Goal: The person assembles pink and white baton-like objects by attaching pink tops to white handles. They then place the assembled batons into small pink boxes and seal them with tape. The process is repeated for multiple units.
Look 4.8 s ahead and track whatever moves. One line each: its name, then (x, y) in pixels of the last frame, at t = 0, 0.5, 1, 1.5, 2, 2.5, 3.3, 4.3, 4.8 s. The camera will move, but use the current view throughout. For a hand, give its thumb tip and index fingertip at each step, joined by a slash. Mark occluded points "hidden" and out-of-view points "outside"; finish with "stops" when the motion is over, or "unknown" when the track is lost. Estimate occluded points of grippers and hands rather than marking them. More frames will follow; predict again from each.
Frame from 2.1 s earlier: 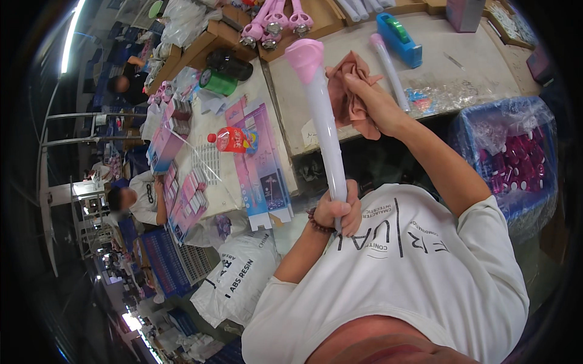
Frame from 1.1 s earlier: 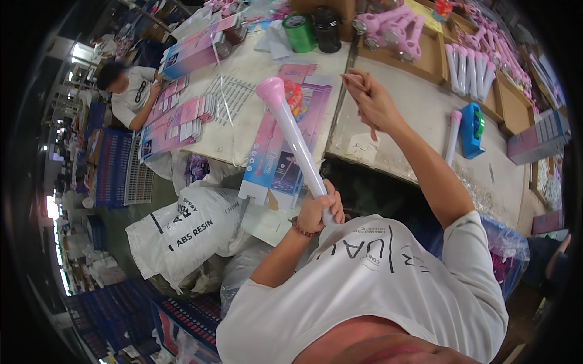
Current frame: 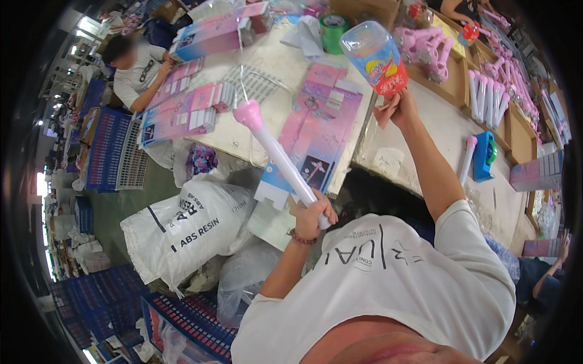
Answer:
white baton with pink top: (282, 162) (278, 166) (320, 180) (393, 186) (409, 193) stops
pinkish-brown wiping cloth: (385, 111) (365, 61) (347, 74) (436, 175) (426, 157) (420, 162) (420, 169) (420, 166) (415, 175)
plastic bottle with red label: (376, 59) (345, 83) (324, 95) stops
left hand: (323, 202)/(321, 202) (299, 184)/(297, 174) (328, 203)/(330, 199) (388, 186)/(398, 200) (402, 192)/(414, 207) (407, 194)/(416, 209) (408, 197)/(410, 215) (407, 196)/(411, 212) (404, 195)/(411, 209)
right hand: (396, 83)/(393, 83) (369, 59)/(362, 54) (345, 67)/(338, 60) (449, 157)/(439, 157) (424, 158)/(429, 150) (417, 171)/(424, 157) (422, 173)/(423, 169) (422, 171)/(423, 167) (421, 180)/(420, 180)

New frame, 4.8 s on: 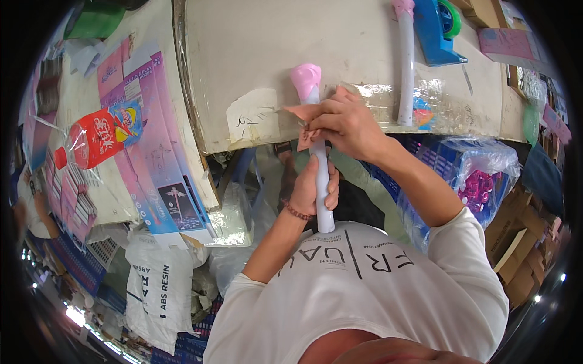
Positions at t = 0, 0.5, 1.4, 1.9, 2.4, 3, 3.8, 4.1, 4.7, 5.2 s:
white baton with pink top: (319, 151) (315, 147) (313, 154) (307, 153) (301, 154) (302, 154) (316, 144) (300, 145) (298, 188) (216, 171)
pinkish-brown wiping cloth: (308, 120) (341, 97) (330, 161) (331, 160) (333, 143) (317, 117) (310, 158) (368, 162) (421, 244) (380, 167)
left hand: (307, 155)/(330, 169) (299, 155)/(330, 165) (281, 161)/(324, 166) (283, 161)/(320, 161) (280, 164)/(310, 167) (281, 162)/(311, 166) (298, 157)/(324, 161) (293, 170)/(308, 156) (282, 212)/(269, 182) (226, 219)/(272, 182)
right hand: (324, 122)/(322, 123) (351, 81)/(348, 88) (335, 157)/(335, 158) (339, 154)/(339, 155) (336, 132)/(335, 134) (308, 92)/(309, 88) (314, 167)/(309, 161) (417, 129)/(381, 115) (458, 241)/(413, 222) (433, 109)/(379, 110)

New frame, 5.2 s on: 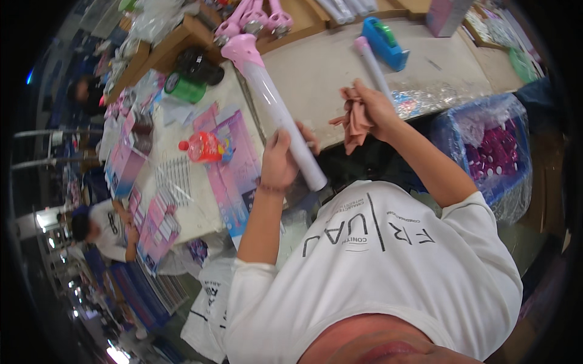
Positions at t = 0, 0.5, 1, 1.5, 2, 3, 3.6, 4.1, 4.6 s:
white baton with pink top: (277, 111) (293, 74) (366, 39) outside outside outside (420, 4) stops
white baton with pink top: (374, 70) (374, 70) (374, 70) (372, 79) (358, 85) (332, 121) (342, 97) (342, 126) (343, 117)
pinkish-brown wiping cloth: (354, 118) (350, 134) (387, 88) (411, 20) (411, 19) (400, 21) (380, 39) (352, 73) (368, 71)
left hand: (281, 131)/(300, 126) (303, 89)/(316, 77) (384, 52)/(371, 48) (382, 81)/(364, 82) (367, 88)/(358, 89) (343, 127)/(335, 126) (351, 97)/(345, 94) (351, 132)/(343, 131) (354, 122)/(344, 117)
right hand: (355, 78)/(339, 94) (344, 96)/(333, 117) (379, 79)/(377, 86) (393, 2)/(398, 9) outside/(400, 4) (386, 6)/(388, 9) (386, 18)/(371, 20) (348, 77)/(353, 88) (353, 55)/(355, 68)

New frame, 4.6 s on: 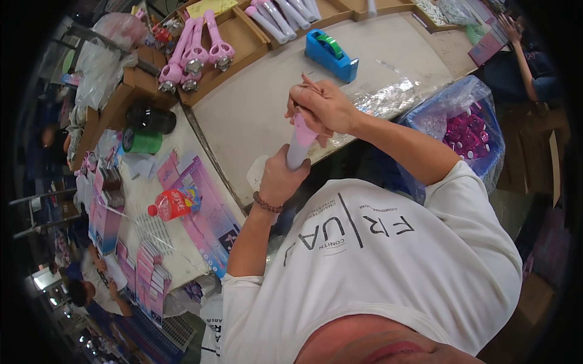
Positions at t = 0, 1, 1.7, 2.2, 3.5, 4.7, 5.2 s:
white baton with pink top: (295, 157) (314, 134) (305, 126) (290, 124) (287, 121) (283, 100) (257, 92)
pinkish-brown wiping cloth: (310, 114) (334, 93) (291, 102) (275, 101) (293, 100) (296, 132) (291, 112)
left hand: (306, 161)/(297, 156) (329, 155)/(325, 154) (327, 152)/(318, 149) (309, 147)/(294, 137) (299, 158)/(286, 154) (320, 171)/(317, 165) (295, 164)/(285, 146)
right hand: (291, 101)/(296, 112) (325, 40)/(304, 56) (300, 57)/(275, 72) (270, 74)/(260, 81) (274, 86)/(275, 96) (279, 129)/(276, 133) (287, 143)/(290, 135)

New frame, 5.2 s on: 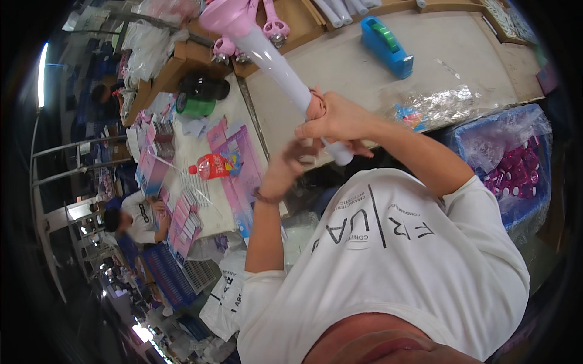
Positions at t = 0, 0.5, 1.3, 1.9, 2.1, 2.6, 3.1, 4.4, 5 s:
white baton with pink top: (421, 3) (421, 3) (421, 3) (421, 3) (421, 3) (421, 3) outside hidden hidden
white baton with pink top: (290, 84) (247, 120) (222, 141) (329, 32) outside outside outside hidden hidden
pinkish-brown wiping cloth: (318, 109) (329, 146) (339, 134) (365, 57) (357, 3) outside (421, 14) (232, 114) (211, 115)
plastic bottle with red label: (216, 165) (216, 165) (216, 165) (216, 165) (216, 165) (216, 165) (216, 165) (216, 165) (224, 136)
pink and blue packaging box: (242, 184) (242, 184) (242, 184) (242, 184) (242, 184) (242, 184) (242, 184) (242, 184) (188, 204)
left hand: (312, 161)/(313, 138) (232, 116)/(241, 110) (245, 128)/(240, 126) (324, 99)/(325, 97) (333, 120)/(334, 120) (334, 147)/(331, 147) (331, 165)/(328, 166) (266, 189)/(260, 188) (246, 201)/(242, 199)
right hand: (308, 139)/(315, 131) (323, 173)/(317, 158) (311, 146)/(316, 132) (351, 64)/(361, 60) (347, 7)/(353, 6) outside outside (208, 122)/(204, 113) (205, 127)/(203, 126)

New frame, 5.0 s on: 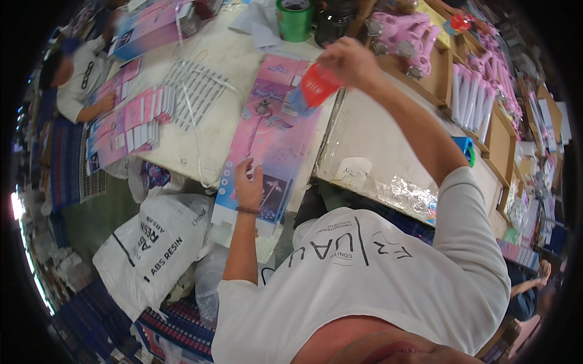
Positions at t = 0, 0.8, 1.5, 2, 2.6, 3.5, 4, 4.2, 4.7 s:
pinkish-brown wiping cloth: (335, 60) (396, 63) (394, 58) stops
plastic bottle with red label: (314, 88) (377, 69) stops
pink and blue packaging box: (264, 150) (273, 146) (275, 185) (377, 198) (388, 190) (393, 201) (440, 231) (431, 234) (420, 233)
left hand: (259, 168)/(252, 160) (295, 173)/(283, 151) (292, 207)/(291, 187) (336, 247)/(338, 227) (382, 220)/(379, 199) (424, 191)/(427, 154) (454, 228)/(464, 183) (453, 208)/(449, 159) (452, 204)/(446, 161)
right hand: (323, 64)/(321, 59) (391, 37)/(405, 32) (394, 208)/(392, 200) (404, 226)/(418, 203) (426, 172)/(426, 162) (439, 180)/(428, 176) (469, 210)/(465, 183) (471, 220)/(465, 194) (456, 218)/(457, 197)

